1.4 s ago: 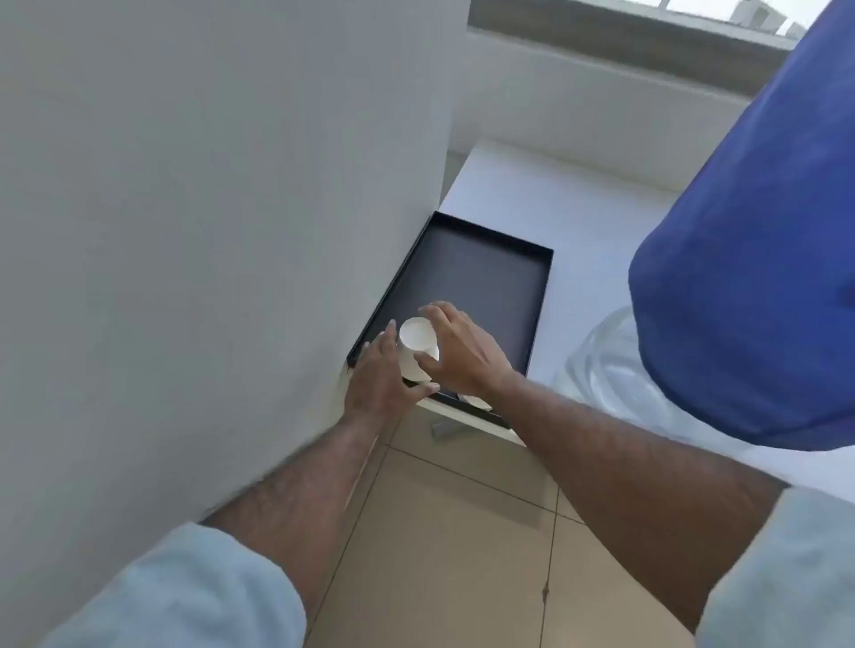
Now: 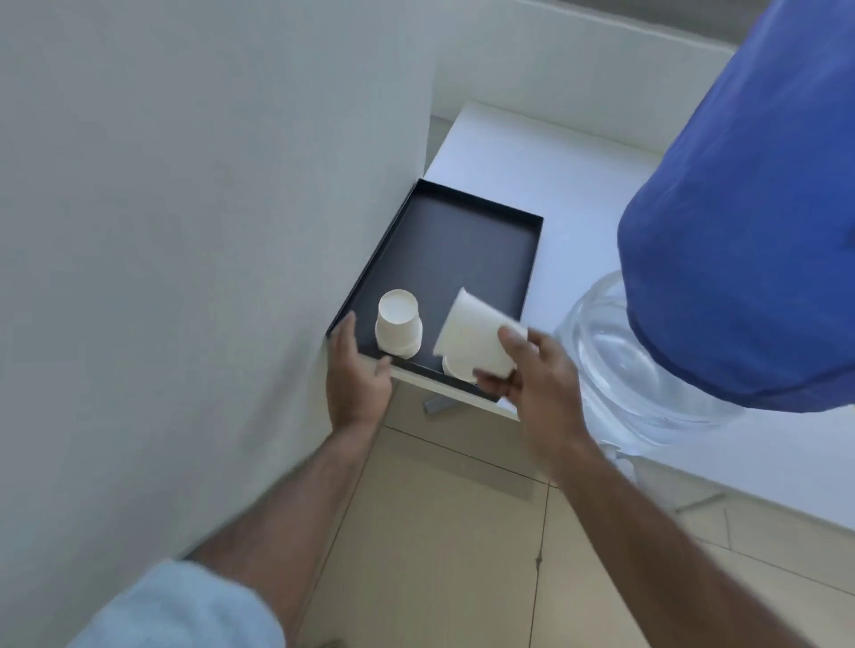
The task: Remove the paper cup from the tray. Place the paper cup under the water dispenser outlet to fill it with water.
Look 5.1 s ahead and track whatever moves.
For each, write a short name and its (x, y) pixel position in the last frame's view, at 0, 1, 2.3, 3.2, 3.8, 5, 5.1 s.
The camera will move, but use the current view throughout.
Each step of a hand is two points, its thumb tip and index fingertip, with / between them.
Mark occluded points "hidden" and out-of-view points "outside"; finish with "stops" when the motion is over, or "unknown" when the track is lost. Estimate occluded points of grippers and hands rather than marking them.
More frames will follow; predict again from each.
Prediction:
white paper cup: (477, 335) (597, 521) (597, 484) (598, 485) (598, 487) (596, 480) (597, 480)
left hand: (389, 362)/(352, 320) (623, 520)/(606, 471) (635, 460)/(633, 463) stops
right hand: (503, 333)/(502, 333) (574, 541)/(596, 515) (573, 498)/(602, 468) stops

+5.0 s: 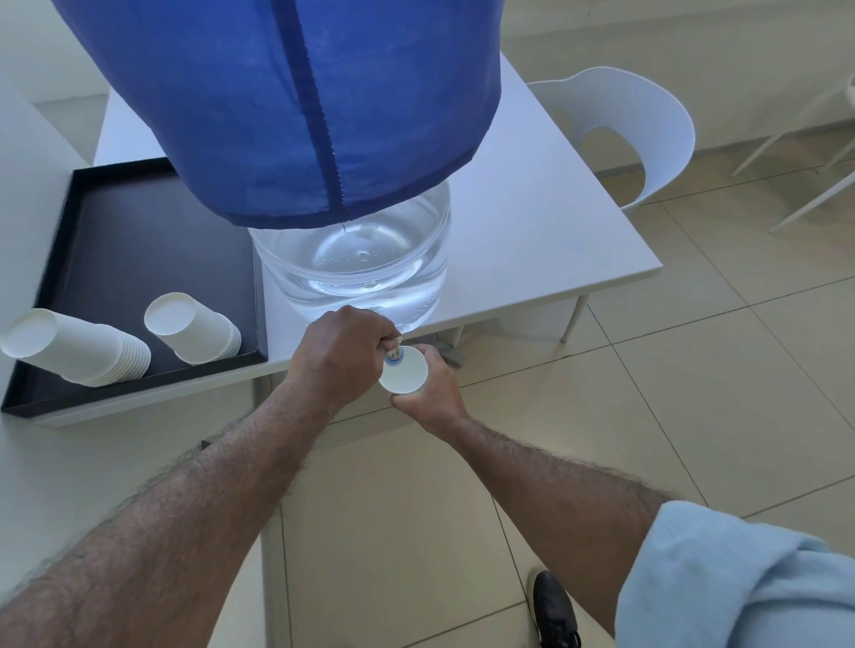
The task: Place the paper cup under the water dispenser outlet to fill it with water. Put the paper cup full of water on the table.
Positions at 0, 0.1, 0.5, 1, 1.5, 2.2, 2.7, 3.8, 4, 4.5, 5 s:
white paper cup: (403, 371) (405, 371) (406, 375) (406, 378) (408, 381) (407, 379) (408, 380) (433, 375) (462, 367) (514, 271) (503, 255)
left hand: (380, 339)/(394, 340) (384, 337)/(396, 337) (380, 338)/(396, 336) (378, 339)/(395, 335) (380, 339)/(396, 335) (384, 337)/(397, 333) (387, 343)/(397, 347) (362, 393)/(364, 366) (345, 429)/(344, 404) (362, 439)/(361, 410) (343, 435)/(341, 406)
right hand: (390, 398)/(403, 355) (390, 398)/(404, 355) (393, 402)/(406, 358) (394, 405)/(408, 361) (396, 408)/(409, 364) (395, 406)/(409, 362) (397, 405)/(411, 362) (420, 402)/(436, 361) (447, 392)/(465, 351) (491, 296)/(521, 256) (481, 272)/(510, 241)

